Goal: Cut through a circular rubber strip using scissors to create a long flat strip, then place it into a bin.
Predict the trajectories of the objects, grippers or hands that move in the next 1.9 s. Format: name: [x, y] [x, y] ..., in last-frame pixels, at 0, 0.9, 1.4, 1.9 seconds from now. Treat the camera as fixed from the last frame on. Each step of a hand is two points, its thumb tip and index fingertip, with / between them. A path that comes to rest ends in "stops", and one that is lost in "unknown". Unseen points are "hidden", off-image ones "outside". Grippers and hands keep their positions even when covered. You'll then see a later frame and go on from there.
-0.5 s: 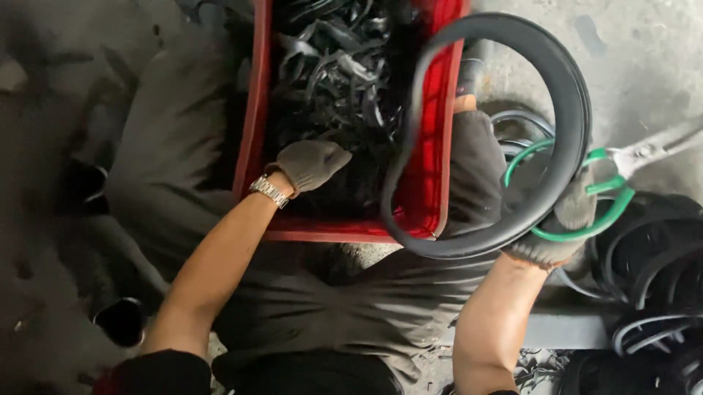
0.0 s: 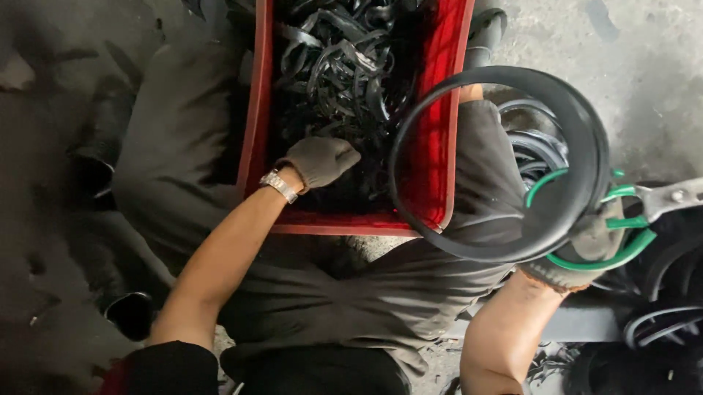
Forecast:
black rubber ring: [500, 165] [535, 265] [481, 307] [552, 238]
green-handled scissors: [626, 211] [598, 326] [583, 386] [625, 295]
left hand: [357, 158]/[344, 164] [429, 206]/[406, 214] [415, 221]/[400, 220] [384, 202]/[373, 203]
right hand: [599, 221]/[592, 193] [503, 138]/[479, 109] [533, 233]/[505, 204] [599, 280]/[601, 276]

